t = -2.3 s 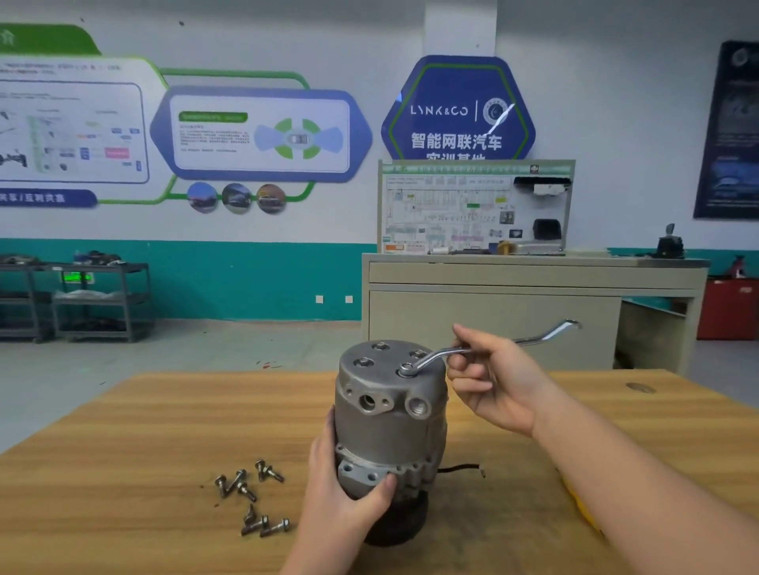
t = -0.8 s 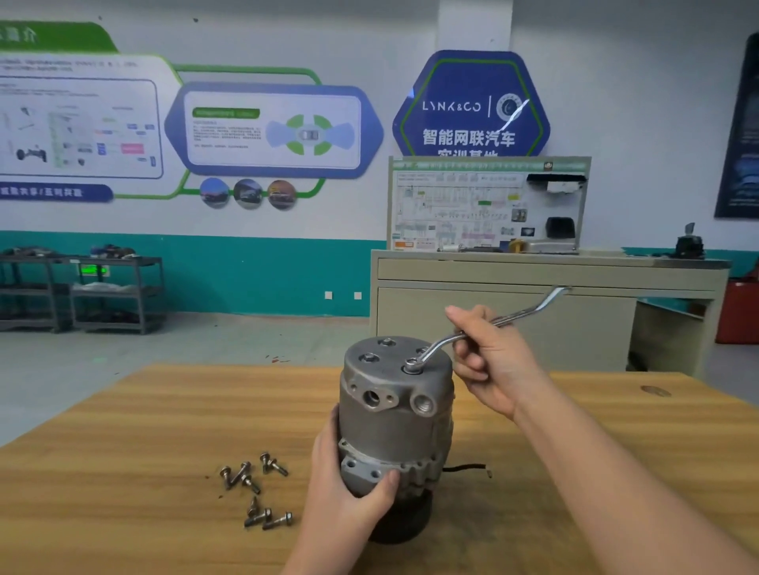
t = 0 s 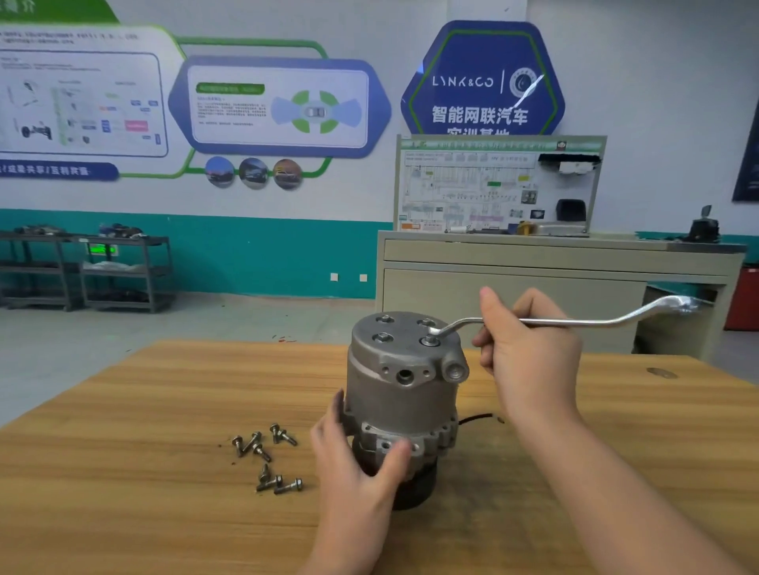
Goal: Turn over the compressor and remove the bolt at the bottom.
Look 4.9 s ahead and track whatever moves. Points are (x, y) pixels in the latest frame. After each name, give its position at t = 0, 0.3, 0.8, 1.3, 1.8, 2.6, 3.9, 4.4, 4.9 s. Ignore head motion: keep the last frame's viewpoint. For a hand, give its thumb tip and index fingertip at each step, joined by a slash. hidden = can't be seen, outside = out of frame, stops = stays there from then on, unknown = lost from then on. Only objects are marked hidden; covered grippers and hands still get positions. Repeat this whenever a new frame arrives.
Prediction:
silver offset ring wrench: (551, 322) (523, 345) (509, 315) (553, 307) (538, 322) (512, 359) (547, 309) (536, 349) (543, 295)
grey metal compressor: (403, 405) (405, 407) (408, 401) (414, 398) stops
left hand: (410, 445)/(340, 383) (443, 352)/(360, 285) (395, 353)/(391, 315) (444, 379)/(384, 328) (459, 382)/(390, 333) (451, 385)/(391, 332) (446, 397)/(377, 315) (441, 391)/(369, 311) (416, 376)/(374, 313)
right hand: (486, 289)/(507, 332) (461, 298)/(494, 347) (477, 308)/(501, 317) (478, 280)/(509, 310) (466, 291)/(493, 320) (441, 328)/(478, 345) (480, 283)/(510, 324) (464, 314)/(507, 338) (509, 267)/(526, 289)

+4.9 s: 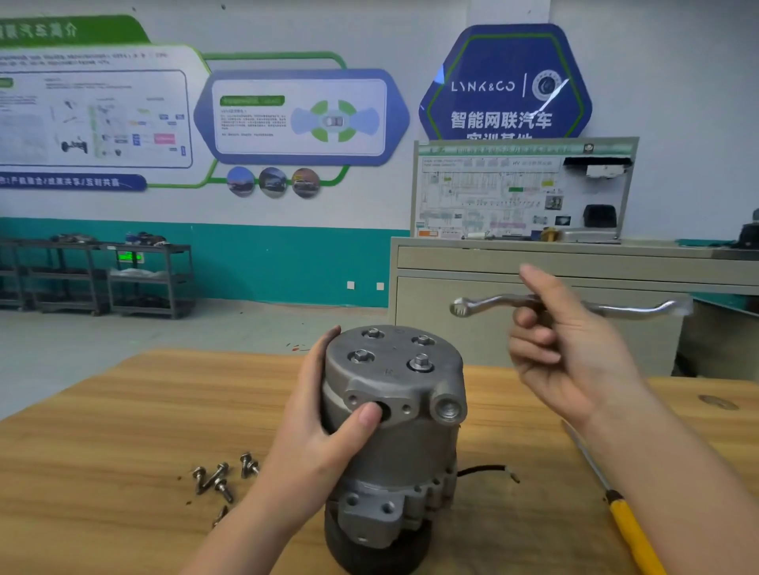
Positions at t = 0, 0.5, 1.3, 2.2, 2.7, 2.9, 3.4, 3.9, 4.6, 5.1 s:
silver offset ring wrench: (569, 307) (558, 363) (510, 309) (444, 383) (511, 330) (452, 307) (587, 336) (516, 448) (548, 273) (551, 340)
grey metal compressor: (391, 443) (392, 443) (374, 449) (379, 454) (370, 451) (370, 449) (383, 451) stops
left hand: (390, 416)/(349, 326) (414, 426)/(342, 326) (392, 428)/(344, 330) (430, 436)/(330, 337) (377, 425)/(339, 330) (371, 424)/(338, 334) (415, 426)/(340, 334) (411, 426)/(337, 332) (389, 424)/(336, 333) (413, 423)/(335, 330)
right hand: (523, 270)/(545, 298) (445, 300)/(496, 373) (462, 282)/(488, 308) (406, 340)/(433, 392) (460, 317)/(499, 335) (429, 285)/(438, 302) (481, 284)/(509, 348) (405, 336)/(457, 409) (509, 223)/(514, 270) (436, 291)/(485, 358)

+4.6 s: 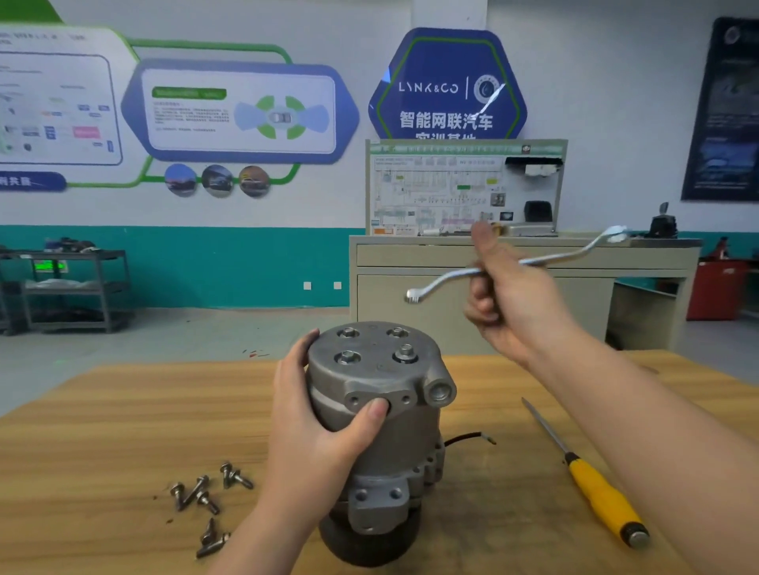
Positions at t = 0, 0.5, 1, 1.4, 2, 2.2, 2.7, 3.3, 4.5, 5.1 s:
silver offset ring wrench: (516, 264) (529, 322) (466, 388) (488, 315) (550, 302) (482, 358) (494, 319) (511, 302) (479, 282) (513, 329)
left hand: (387, 412)/(325, 331) (409, 408)/(324, 328) (408, 413)/(325, 331) (391, 412)/(332, 326) (402, 411)/(326, 328) (398, 409)/(327, 331) stops
right hand: (482, 221)/(486, 264) (427, 285)/(472, 343) (411, 302)/(431, 352) (447, 299)/(440, 287) (481, 249)/(457, 301) (389, 302)/(416, 341) (465, 282)/(454, 305) (503, 284)/(484, 294) (478, 264)/(473, 274) (426, 317)/(419, 323)

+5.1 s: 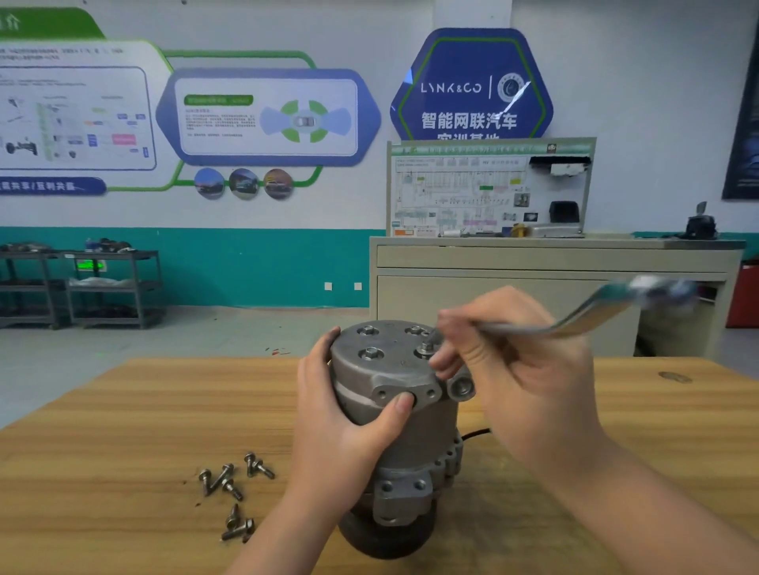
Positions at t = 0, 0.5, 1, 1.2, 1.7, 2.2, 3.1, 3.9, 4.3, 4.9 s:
silver offset ring wrench: (528, 328) (538, 330) (548, 262) (551, 287) (545, 375) (502, 256) (580, 345) (455, 303) (493, 276) (528, 305)
left hand: (411, 405)/(348, 329) (404, 407)/(349, 328) (404, 405)/(349, 327) (403, 407)/(348, 328) (411, 407)/(350, 327) (412, 407)/(350, 327) (421, 406)/(345, 324) (405, 407)/(344, 326) (402, 408)/(344, 326) (427, 405)/(341, 325)
right hand: (442, 316)/(435, 321) (518, 309)/(514, 314) (529, 233)/(515, 255) (501, 271)/(495, 293) (475, 331)/(456, 344) (505, 240)/(491, 249) (542, 311)/(500, 322) (445, 288)/(447, 297) (491, 262)/(483, 265) (448, 299)/(455, 313)

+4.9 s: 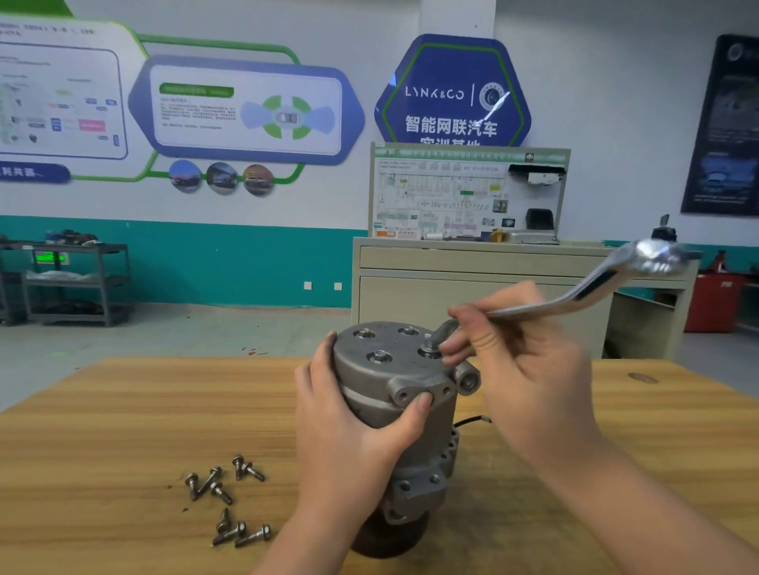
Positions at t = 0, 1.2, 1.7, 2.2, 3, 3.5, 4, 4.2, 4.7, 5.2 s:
silver offset ring wrench: (534, 309) (560, 296) (561, 347) (496, 263) (565, 379) (477, 272) (558, 283) (534, 309) (491, 313) (553, 266)
left hand: (431, 405)/(341, 326) (421, 407)/(344, 325) (414, 405)/(350, 329) (413, 406)/(345, 327) (422, 406)/(343, 326) stops
right hand: (456, 302)/(462, 316) (498, 282)/(503, 296) (532, 320)/(537, 324) (504, 243)/(488, 251) (510, 341)/(481, 344) (478, 259)/(470, 265) (533, 265)/(506, 286) (465, 298)/(449, 317) (493, 297)/(490, 306) (537, 245)/(516, 264)

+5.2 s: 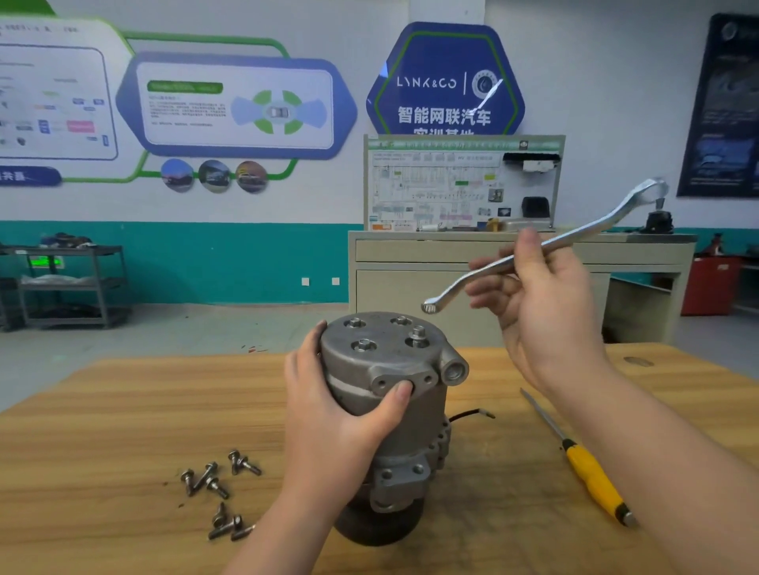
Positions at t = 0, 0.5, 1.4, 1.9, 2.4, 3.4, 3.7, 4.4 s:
silver offset ring wrench: (540, 249) (479, 422) (548, 319) (515, 242) (519, 267) (538, 259) (444, 345) (457, 284)
right hand: (522, 229)/(502, 248) (431, 352)/(424, 353) (514, 301)/(521, 296) (505, 223)/(488, 231) (457, 265)/(464, 282) (512, 235)/(507, 253) (395, 328)/(406, 329) (451, 269)/(452, 268)

